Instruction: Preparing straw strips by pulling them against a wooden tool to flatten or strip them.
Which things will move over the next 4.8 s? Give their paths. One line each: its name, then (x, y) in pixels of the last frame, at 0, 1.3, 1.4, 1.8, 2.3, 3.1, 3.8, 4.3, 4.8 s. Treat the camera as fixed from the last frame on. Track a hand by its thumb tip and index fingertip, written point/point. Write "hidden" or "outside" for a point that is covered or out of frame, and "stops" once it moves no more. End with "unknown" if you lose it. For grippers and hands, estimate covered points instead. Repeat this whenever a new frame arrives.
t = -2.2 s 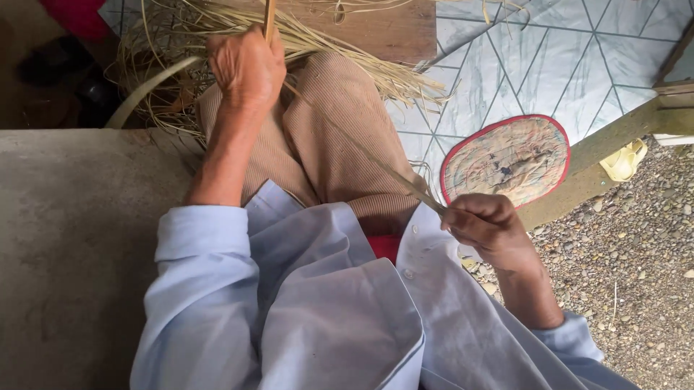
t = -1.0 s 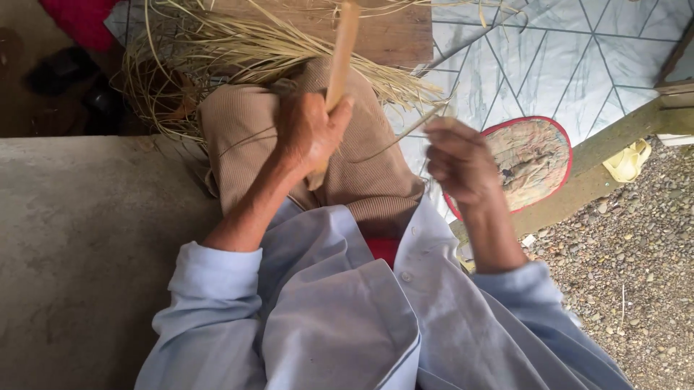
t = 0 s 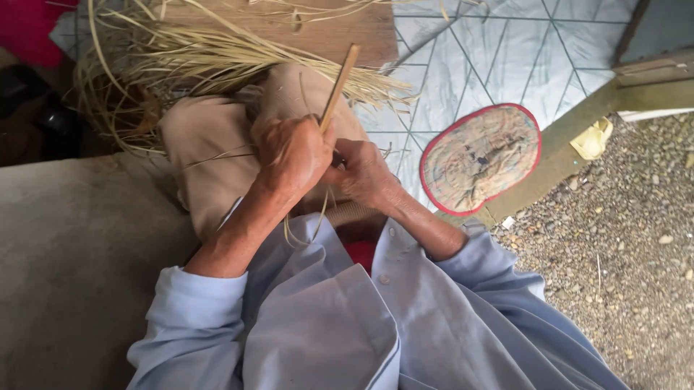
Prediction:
flat wooden tool: (326, 119) (329, 118) (335, 120) (256, 65) (338, 207) (345, 125) (174, 122) (309, 142) (49, 136)
thin straw strips: (314, 222) (328, 200) (330, 211) (344, 173) (388, 262) (352, 207) (429, 120) (357, 155) (212, 116)
left hand: (337, 124)/(316, 139) (339, 125)/(322, 139) (345, 128)/(327, 139) (254, 77)/(246, 97) (360, 178)/(357, 174) (356, 131)/(334, 143) (239, 134)/(251, 170) (351, 139)/(358, 132) (9, 114)/outside
right hand: (319, 166)/(330, 166) (331, 163)/(335, 172) (333, 163)/(338, 176) (377, 193)/(389, 208) (371, 174)/(378, 185) (359, 179)/(357, 187) (420, 129)/(446, 106) (354, 163)/(366, 99) (393, 137)/(388, 141)

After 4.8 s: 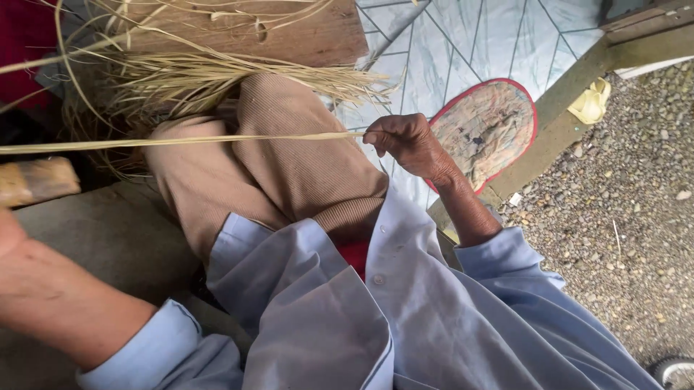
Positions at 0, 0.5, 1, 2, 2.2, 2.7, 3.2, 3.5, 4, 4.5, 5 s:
flat wooden tool: (33, 182) (199, 129) (204, 57) (229, 71) (234, 78) (231, 76) (223, 67) (198, 97) (104, 192) (92, 243) (86, 240)
thin straw strips: (184, 141) (273, 117) (271, 75) hidden hidden hidden hidden hidden hidden hidden hidden
small curled straw scrap: hidden hidden hidden hidden (259, 25) (259, 29) (273, 58) (242, 93) (174, 171) hidden hidden
left hand: outside (233, 132)/(232, 109) (216, 69)/(210, 73) (233, 74)/(230, 39) (238, 79)/(238, 72) (246, 78)/(235, 75) (235, 69)/(227, 66) (240, 88)/(236, 101) (146, 161)/(163, 173) (114, 234)/(115, 228) (106, 213)/(112, 218)
right hand: (368, 136)/(365, 141) (284, 116)/(284, 125) (325, 83)/(324, 85) (280, 80)/(275, 68) (274, 75)/(267, 65) (268, 61)/(259, 60) (293, 47)/(291, 39) (224, 131)/(211, 115) (224, 146)/(218, 137) (354, 41)/outside (325, 17)/(319, 23)

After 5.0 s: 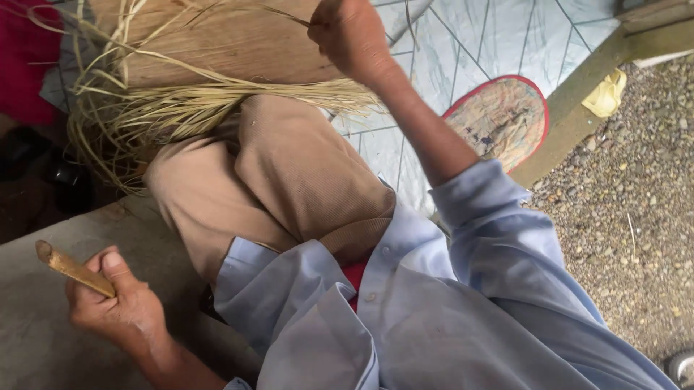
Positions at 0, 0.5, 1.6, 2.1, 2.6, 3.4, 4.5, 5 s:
flat wooden tool: (89, 280) (223, 176) (202, 225) (183, 229) (243, 219) (199, 224) (241, 218) (241, 244)
few long straw strips: (287, 15) (253, 105) (262, 123) (261, 125) (270, 137) (220, 167) (277, 174) (330, 202)
left hand: (107, 251)/(113, 254) (272, 176)/(277, 182) (246, 226)/(248, 218) (232, 216)/(233, 217) (280, 219)/(282, 218) (237, 213)/(248, 218) (276, 209)/(276, 209) (272, 241)/(267, 240)
right hand: (323, 35)/(316, 42) (239, 103)/(240, 94) (263, 113)/(254, 108) (259, 110)/(251, 108) (258, 103)/(246, 104) unknown

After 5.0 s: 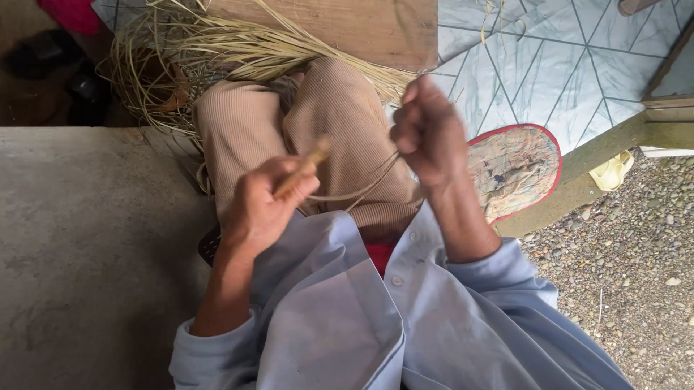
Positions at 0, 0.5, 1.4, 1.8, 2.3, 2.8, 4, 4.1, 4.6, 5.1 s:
flat wooden tool: (294, 179) (338, 166) (118, 157) (128, 183) (333, 174) (324, 160) (250, 123) (229, 104) (386, 141) (365, 76)
few long straw strips: (388, 165) (357, 105) (259, 127) (228, 138) (299, 158) (364, 177) (322, 142) (322, 139) (309, 109) (373, 147)
left hand: (326, 185)/(316, 184) (343, 163)/(335, 167) (204, 165)/(193, 161) (178, 158)/(175, 158) (333, 164)/(345, 162) (364, 163)/(360, 167) (304, 121)/(295, 133) (277, 106)/(268, 114) (397, 145)/(372, 150) (371, 70)/(356, 89)
right hand: (423, 80)/(413, 100) (356, 110)/(340, 123) (388, 85)/(379, 88) (567, 69)/(580, 61) (373, 187)/(363, 167) (376, 186)/(370, 195) (369, 181)/(367, 185) (376, 179)/(374, 184) (374, 165)/(380, 180) (390, 181)/(387, 192)

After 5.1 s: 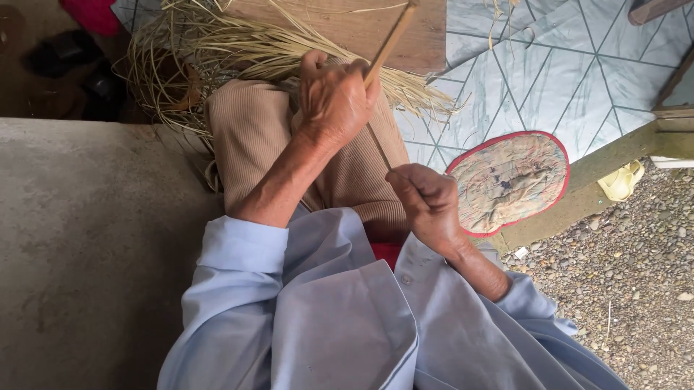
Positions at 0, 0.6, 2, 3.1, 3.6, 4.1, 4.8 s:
flat wooden tool: (372, 74) (258, 38) (166, 6) (330, 41) (394, 195) (259, 51) (407, 124)
few long straw strips: (377, 143) (414, 136) (374, 163) (376, 141) (326, 102) (347, 135) (317, 109)
left hand: (378, 68)/(363, 86) (257, 4)/(282, 44) outside/(233, 15) (330, 38)/(316, 54) (410, 159)/(398, 157) (272, 39)/(277, 56) (401, 128)/(385, 141)
right hand: (393, 176)/(391, 187) (455, 196)/(448, 202) (418, 200)/(409, 208) (418, 191)/(414, 200) (404, 168)/(400, 173) (398, 193)/(399, 206) (396, 175)/(398, 189)

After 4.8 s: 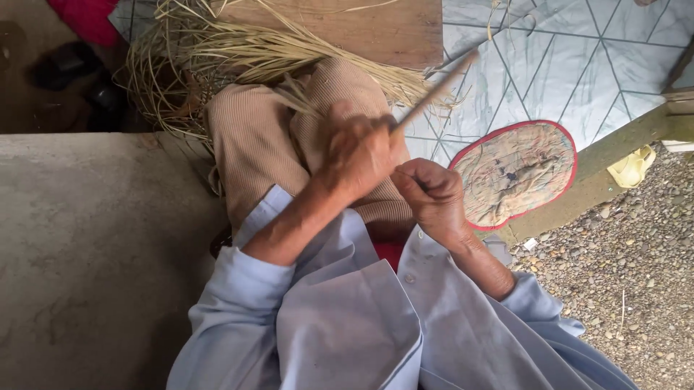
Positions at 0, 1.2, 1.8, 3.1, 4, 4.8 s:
flat wooden tool: (406, 121) (346, 81) (300, 82) (293, 137) (299, 138) (307, 137)
few long straw strips: (314, 110) (395, 77) (382, 119) (338, 148) (338, 148) (345, 158)
left hand: (400, 126)/(385, 139) (405, 121)/(395, 132) (386, 101)/(368, 119) (341, 137)/(335, 154) (344, 147)/(338, 147) (345, 155)/(338, 156)
right hand: (397, 173)/(399, 188) (441, 164)/(444, 140) (420, 151)/(417, 149) (362, 169)/(358, 174) (353, 173)/(350, 170) (355, 162)/(356, 158)

